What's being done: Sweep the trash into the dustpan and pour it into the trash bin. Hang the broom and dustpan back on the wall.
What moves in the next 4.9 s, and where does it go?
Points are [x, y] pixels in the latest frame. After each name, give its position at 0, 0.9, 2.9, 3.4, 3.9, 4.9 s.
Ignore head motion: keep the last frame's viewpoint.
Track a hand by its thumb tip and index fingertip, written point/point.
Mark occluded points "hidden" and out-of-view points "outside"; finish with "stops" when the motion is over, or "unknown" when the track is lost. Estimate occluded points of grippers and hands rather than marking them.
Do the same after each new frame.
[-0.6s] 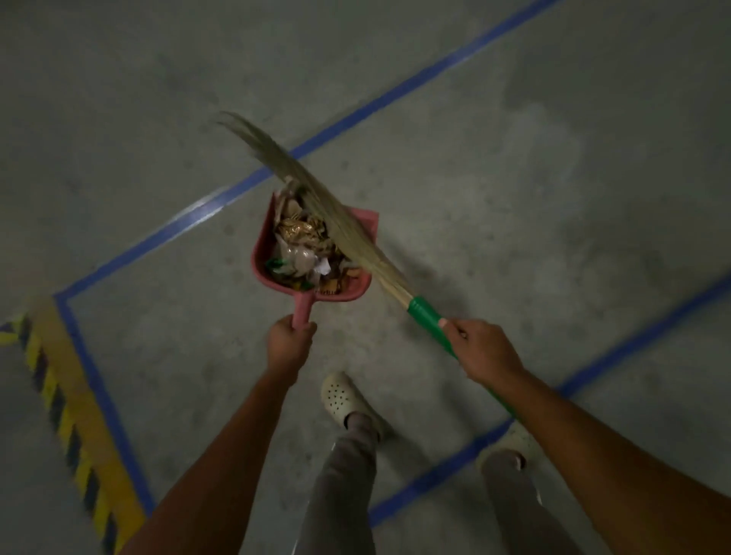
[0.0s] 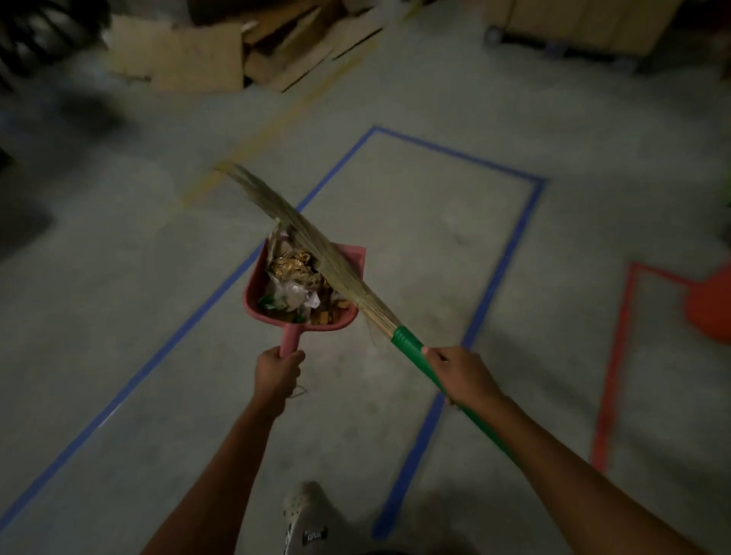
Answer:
red plastic dustpan: [303, 288] [719, 135] outside outside outside outside
grass broom with green handle: [377, 314] outside outside outside outside outside
pile of paper and wrapper trash: [297, 284] [720, 131] outside hidden hidden hidden
left hand: [301, 357]/[299, 359] [661, 175]/[657, 175] outside unknown
right hand: [425, 347]/[424, 371] outside outside outside outside outside

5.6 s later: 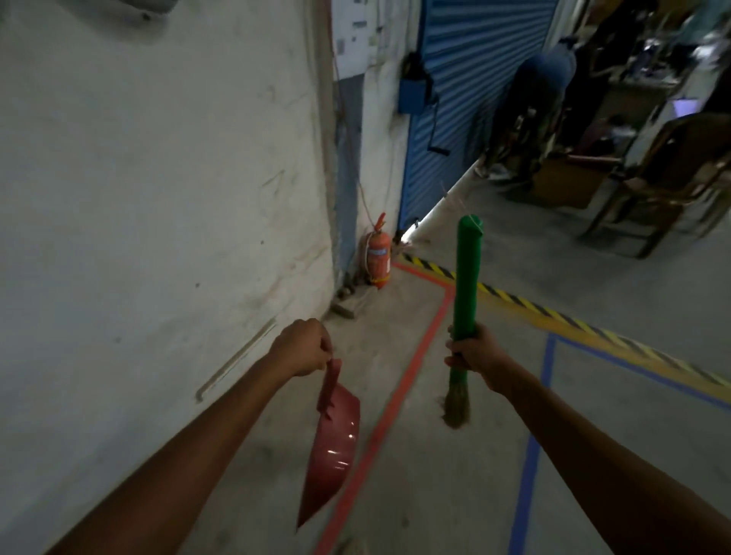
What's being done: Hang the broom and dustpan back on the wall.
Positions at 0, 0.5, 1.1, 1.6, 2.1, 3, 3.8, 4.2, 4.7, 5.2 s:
red plastic dustpan: [331, 446] [415, 247] [480, 107] [467, 30] outside outside outside outside outside outside
grass broom with green handle: [464, 326] [493, 213] [526, 91] [507, 10] outside outside outside stops
left hand: [322, 360]/[327, 360] [409, 215]/[409, 214] [462, 56]/[468, 55] outside outside outside outside outside outside outside
right hand: [452, 351]/[452, 336] [492, 207]/[495, 198] [531, 74]/[534, 44] outside outside outside outside outside outside outside

